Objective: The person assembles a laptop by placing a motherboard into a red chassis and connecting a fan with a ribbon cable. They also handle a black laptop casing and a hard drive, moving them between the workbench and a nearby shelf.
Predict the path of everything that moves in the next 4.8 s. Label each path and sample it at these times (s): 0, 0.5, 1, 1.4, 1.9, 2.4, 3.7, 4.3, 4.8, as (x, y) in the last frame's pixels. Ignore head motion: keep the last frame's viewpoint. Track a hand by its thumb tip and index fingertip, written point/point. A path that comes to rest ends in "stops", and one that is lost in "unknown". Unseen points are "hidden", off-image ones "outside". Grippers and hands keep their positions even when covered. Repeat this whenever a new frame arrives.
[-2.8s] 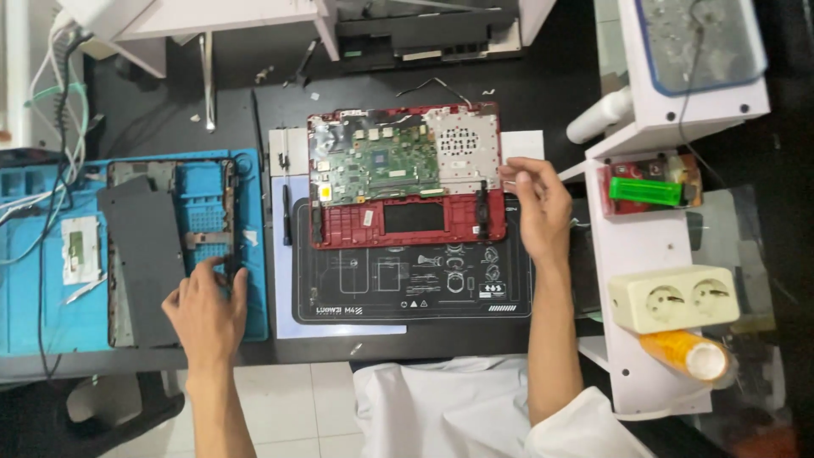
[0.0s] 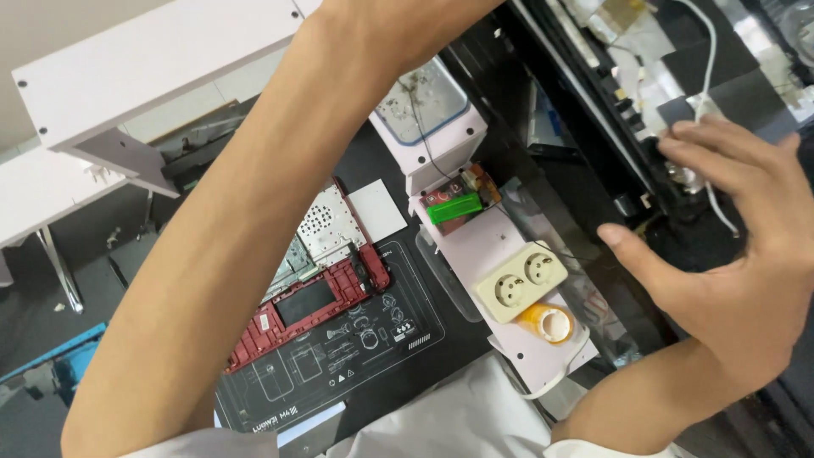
black cooling fan with copper heat pipe: hidden hidden hidden hidden hidden hidden hidden (471, 108) (439, 89)
black laptop casing with white cable: (693, 83) (679, 90) (662, 93) (655, 90) (658, 84) (666, 83) (666, 86) (672, 82) (670, 89)
blue circuit board: hidden (550, 119) (550, 119) (540, 121) (540, 117) (507, 82) (544, 97) (533, 105) (516, 91)
right hand: (617, 217)/(667, 156) (641, 201)/(679, 169) (622, 197)/(651, 168) (614, 214)/(636, 175) (639, 211)/(644, 175) (635, 213)/(647, 175) (641, 200)/(663, 160) (633, 204)/(645, 162) (609, 202)/(631, 163)

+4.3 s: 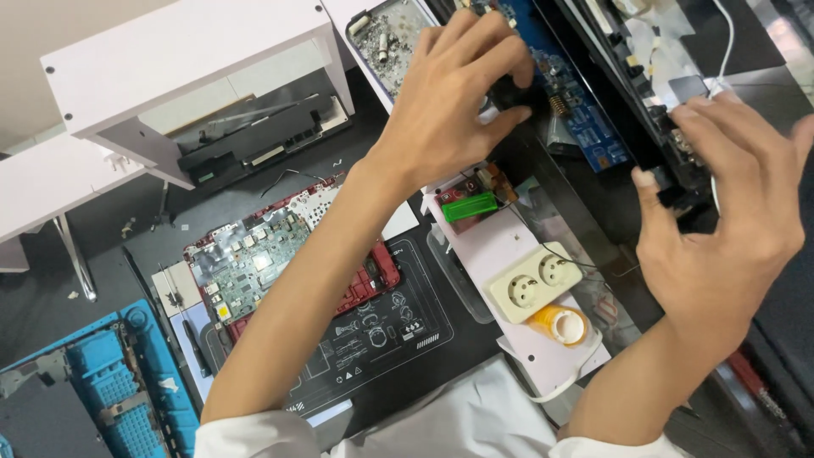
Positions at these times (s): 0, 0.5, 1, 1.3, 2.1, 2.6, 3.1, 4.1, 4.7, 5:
black cooling fan with copper heat pipe: (506, 92) (474, 72) (474, 68) (464, 61) (444, 92) (434, 118) (432, 126) (198, 304) (235, 359) (308, 368)
black laptop casing with white cable: (712, 70) (709, 77) (706, 75) (706, 71) (690, 75) (684, 80) (689, 77) (596, 72) (596, 72) hidden
blue circuit board: (566, 92) (548, 79) (555, 81) (545, 77) (521, 71) stops
left hand: (518, 114)/(517, 83) (485, 96)/(505, 78) (472, 130)/(489, 102) (459, 107)/(465, 102) (443, 112)/(468, 106) (444, 133)/(465, 126) (461, 148)/(485, 143) (182, 325)/(174, 307) (226, 387)/(231, 366) (277, 402)/(285, 389)
right hand: (663, 193)/(680, 149) (639, 190)/(666, 149) (638, 185)/(665, 148) (639, 188)/(665, 149) (631, 192)/(650, 151) (621, 191)/(636, 148) (620, 188)/(638, 144) (577, 222)/(620, 162) (306, 284)/(296, 272) (297, 329)/(287, 323)

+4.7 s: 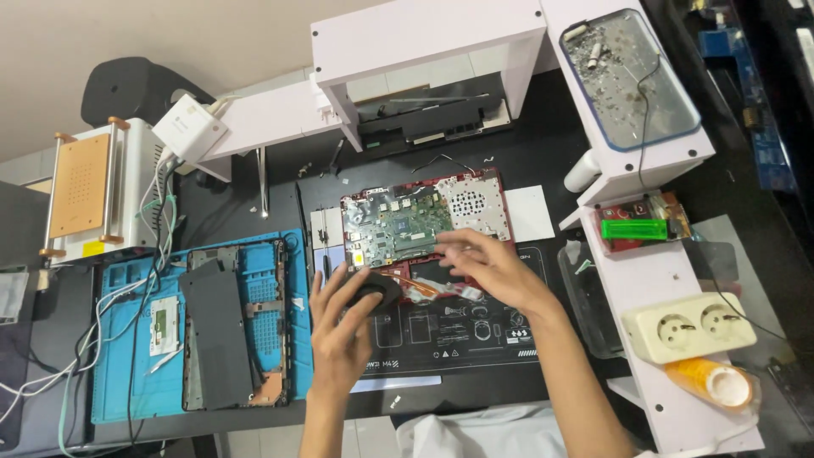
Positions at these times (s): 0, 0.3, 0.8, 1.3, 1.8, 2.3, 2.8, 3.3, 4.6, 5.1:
black cooling fan with copper heat pipe: (379, 290) (425, 324) (421, 317) (442, 248) (445, 247) (428, 209) (427, 221) (420, 189) (414, 182) (415, 184)
left hand: (364, 311)/(377, 294) (397, 340)/(411, 331) (383, 330)/(388, 305) (385, 315)/(391, 306) (384, 308)/(387, 300) (343, 231)/(345, 225) (350, 230)/(350, 219) (340, 209)/(340, 195) (353, 230)/(349, 217) (363, 241)/(355, 225)
right hand: (455, 248)/(443, 236) (422, 287)/(409, 280) (428, 292)/(425, 283) (472, 241)/(473, 229) (474, 242)/(475, 230) (457, 220)/(469, 191) (456, 232)/(465, 216) (451, 194)/(455, 178) (444, 188)/(448, 161) (445, 189)/(452, 165)

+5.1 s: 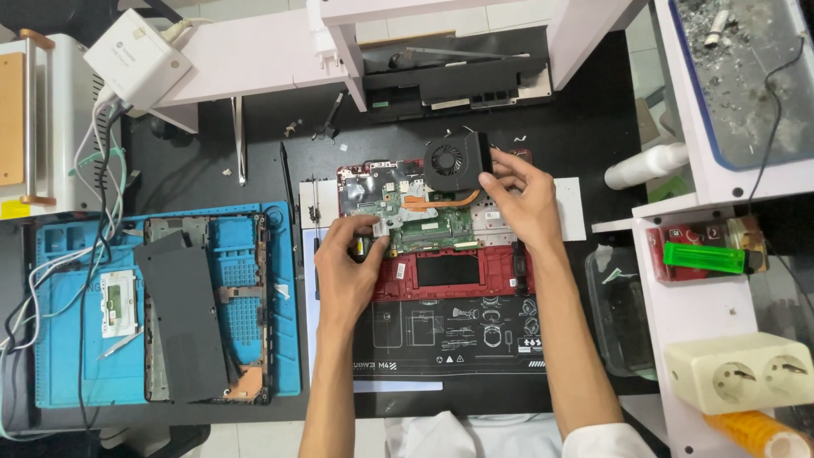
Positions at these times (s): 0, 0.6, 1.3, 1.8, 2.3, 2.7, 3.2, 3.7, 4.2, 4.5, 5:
black cooling fan with copper heat pipe: (448, 170) (436, 146) (439, 159) (433, 156) (499, 141) (501, 148) (498, 153) (494, 153) (526, 189) (519, 201) (523, 209)
green laptop motherboard: (417, 225) (417, 225) (417, 225) (417, 225) (417, 225) (411, 218) (407, 236) (406, 248) (407, 261) (413, 255) (405, 245)
left hand: (383, 237)/(375, 217) (368, 215)/(359, 197) (381, 229)/(373, 211) (363, 225)/(356, 207) (411, 260)/(398, 228) (407, 263)/(415, 244) (389, 275)/(404, 241) (382, 285)/(396, 256) (380, 294)/(394, 265) (391, 298)/(395, 268) (379, 257)/(350, 233)
right hand: (481, 179)/(490, 149) (470, 154)/(483, 128) (473, 165)/(480, 139) (470, 166)/(479, 138) (524, 171)/(526, 143) (521, 177)/(532, 147) (521, 180)/(530, 148) (519, 180)/(529, 147) (543, 219)/(555, 172) (535, 236)/(555, 186) (540, 243)/(559, 194)

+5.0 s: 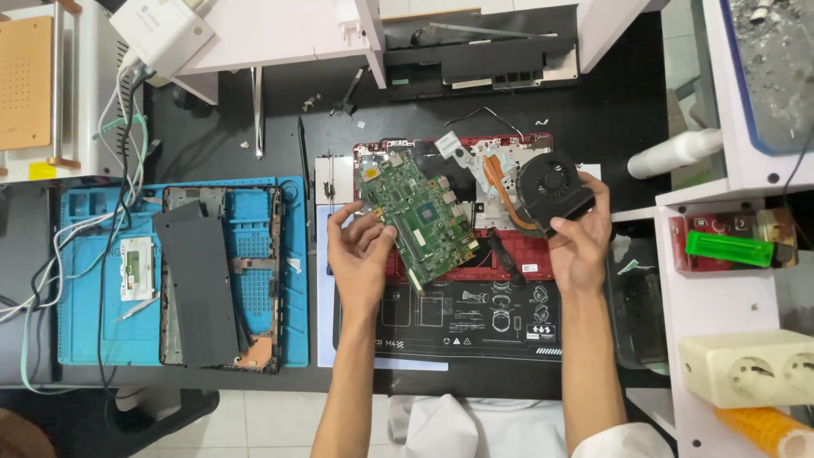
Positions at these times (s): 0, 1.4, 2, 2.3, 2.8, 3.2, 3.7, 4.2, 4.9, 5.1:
black cooling fan with copper heat pipe: (539, 188) (490, 235) (353, 264) (344, 282) (348, 274) stops
green laptop motherboard: (417, 219) (429, 204) (429, 204) (430, 208) (429, 210) (445, 203) (440, 207) (456, 227) (477, 227) (485, 219)
left hand: (389, 230)/(362, 205) (444, 251)/(443, 230) (315, 262)/(323, 251) (304, 276)/(314, 265) (310, 273)/(321, 262) stops
right hand: (554, 223)/(577, 174) (489, 265)/(496, 224) (506, 234)/(518, 206) (456, 280)/(468, 193) (452, 292)/(469, 193) (462, 282)/(490, 184) (467, 238)/(500, 190) (487, 271)/(482, 280) (527, 251)/(529, 264) (528, 238)/(559, 240)

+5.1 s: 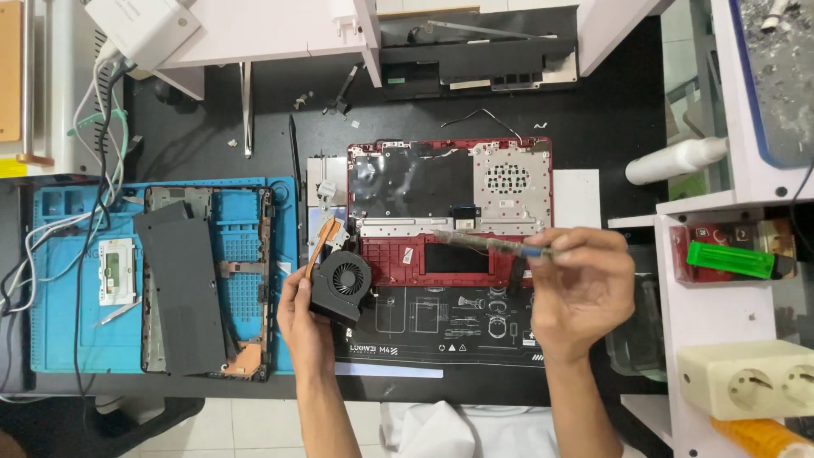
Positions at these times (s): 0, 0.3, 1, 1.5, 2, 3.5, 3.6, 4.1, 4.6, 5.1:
black cooling fan with copper heat pipe: (338, 277) (337, 277) (427, 260) (412, 286) (378, 295) (386, 288) (388, 285) (383, 286) (370, 295) (372, 305)
green laptop motherboard: (493, 246) (460, 226) (440, 203) (443, 217) (437, 227) (440, 232) (439, 235) (447, 259) (446, 241) (444, 244)
left hand: (303, 281)/(312, 269) (302, 282)/(311, 269) (390, 274)/(393, 262) (373, 277)/(382, 266) (341, 274)/(355, 270) (348, 276)/(362, 270) (347, 276)/(361, 269) (342, 271)/(355, 264) (340, 264)/(355, 261) (350, 266)/(363, 262)
right hand: (531, 255)/(564, 259) (502, 237)/(523, 200) (465, 245)/(473, 222) (472, 245)/(476, 217) (475, 231)/(482, 204) (453, 271)/(497, 212) (451, 277)/(492, 213) (485, 249)/(474, 253) (492, 241)/(483, 249) (490, 241)/(480, 240)

